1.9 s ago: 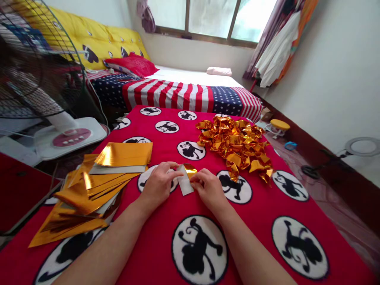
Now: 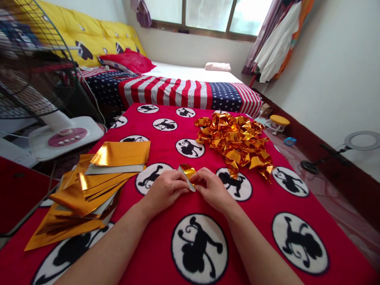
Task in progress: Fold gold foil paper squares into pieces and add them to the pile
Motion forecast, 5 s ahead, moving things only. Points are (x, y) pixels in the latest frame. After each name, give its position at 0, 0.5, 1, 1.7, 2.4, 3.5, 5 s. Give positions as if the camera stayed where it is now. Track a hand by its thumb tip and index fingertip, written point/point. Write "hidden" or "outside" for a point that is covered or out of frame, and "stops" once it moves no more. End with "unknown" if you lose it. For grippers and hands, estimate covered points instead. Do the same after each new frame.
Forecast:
left hand: (189, 189)/(191, 191) (187, 184)/(187, 188) (186, 183)/(186, 187) (188, 183)/(192, 179) (187, 182)/(193, 180) (168, 176)/(176, 176) (177, 187)/(187, 185)

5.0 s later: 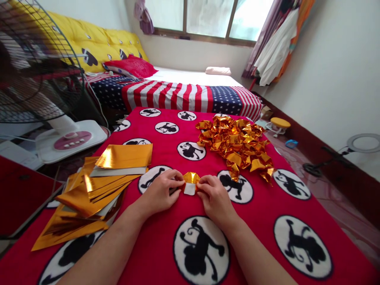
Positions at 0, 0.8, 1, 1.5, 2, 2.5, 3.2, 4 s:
left hand: (179, 189)/(188, 187) (184, 189)/(186, 191) (185, 186)/(187, 186) (185, 184)/(185, 183) (185, 184)/(185, 184) (185, 182)/(185, 184) (186, 182)/(185, 183) (188, 183)/(184, 184)
right hand: (201, 190)/(195, 191) (202, 191)/(199, 196) (202, 189)/(199, 195) (205, 188)/(203, 190) (203, 187)/(202, 189) (201, 183)/(201, 189) (200, 184)/(201, 188) (201, 184)/(200, 185)

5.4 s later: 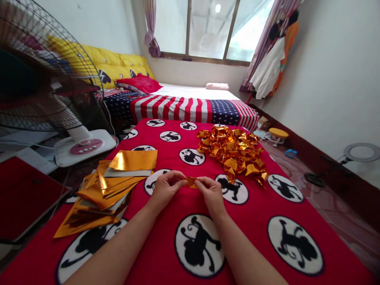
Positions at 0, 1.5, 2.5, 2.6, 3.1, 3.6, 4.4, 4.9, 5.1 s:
left hand: (187, 182)/(185, 178) (188, 182)/(185, 184) (185, 178)/(179, 187) (185, 178)/(177, 188) (188, 182)/(185, 188) (187, 180)/(182, 191) (185, 179)/(185, 182) (186, 180)/(183, 187) (189, 184)/(188, 182)
right hand: (195, 181)/(193, 182) (192, 184)/(192, 185) (199, 180)/(198, 184) (199, 180)/(199, 184) (196, 182)/(197, 187) (196, 185)/(197, 191) (200, 177)/(199, 182) (194, 183)/(194, 183) (194, 183)/(194, 184)

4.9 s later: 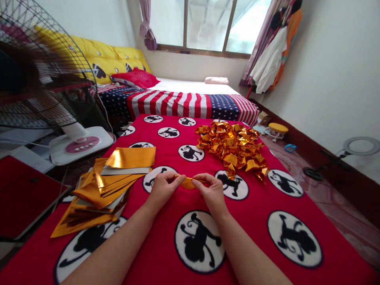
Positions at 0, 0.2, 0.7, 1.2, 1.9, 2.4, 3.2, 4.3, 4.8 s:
gold foil paper piece: (188, 183) (188, 184) (187, 185) (189, 174) (187, 176) (190, 175) (193, 178) stops
left hand: (185, 177)/(183, 183) (188, 181)/(187, 179) (186, 178)/(187, 185) (178, 170)/(182, 179) (182, 178)/(184, 173) (182, 178)/(185, 173) (190, 175)/(183, 182) (188, 172)/(182, 183) (186, 173)/(184, 181)
right hand: (193, 180)/(193, 180) (194, 180)/(194, 181) (192, 182)/(191, 184) (201, 176)/(199, 177) (197, 178)/(196, 176) (197, 179)/(197, 173) (199, 178)/(198, 178) (201, 176)/(197, 176) (201, 173)/(198, 178)

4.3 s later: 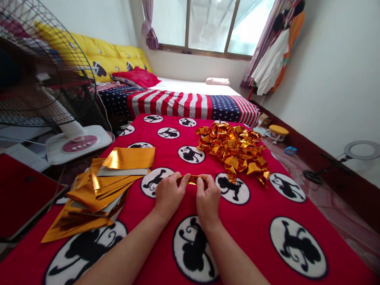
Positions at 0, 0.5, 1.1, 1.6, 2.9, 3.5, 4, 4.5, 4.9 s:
right hand: (202, 179)/(198, 179) (202, 176)/(198, 181) (201, 178)/(197, 182) (204, 178)/(198, 184) stops

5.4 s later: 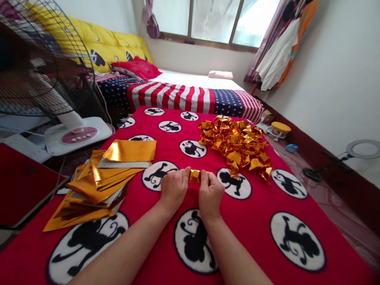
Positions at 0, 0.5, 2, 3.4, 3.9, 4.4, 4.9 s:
gold foil paper piece: (195, 176) (195, 176) (196, 177) (196, 177) (196, 177) (196, 171) (202, 166)
left hand: (188, 168)/(186, 179) (189, 169)/(185, 180) (190, 169)/(187, 180) (190, 170)/(186, 181) (190, 169)/(185, 181) (186, 167)/(182, 178) (181, 164)/(178, 177)
right hand: (204, 172)/(199, 179) (205, 173)/(199, 177) (205, 173)/(200, 179) (205, 173)/(199, 179) (204, 173)/(200, 179) (210, 169)/(209, 169) (214, 165)/(212, 169)

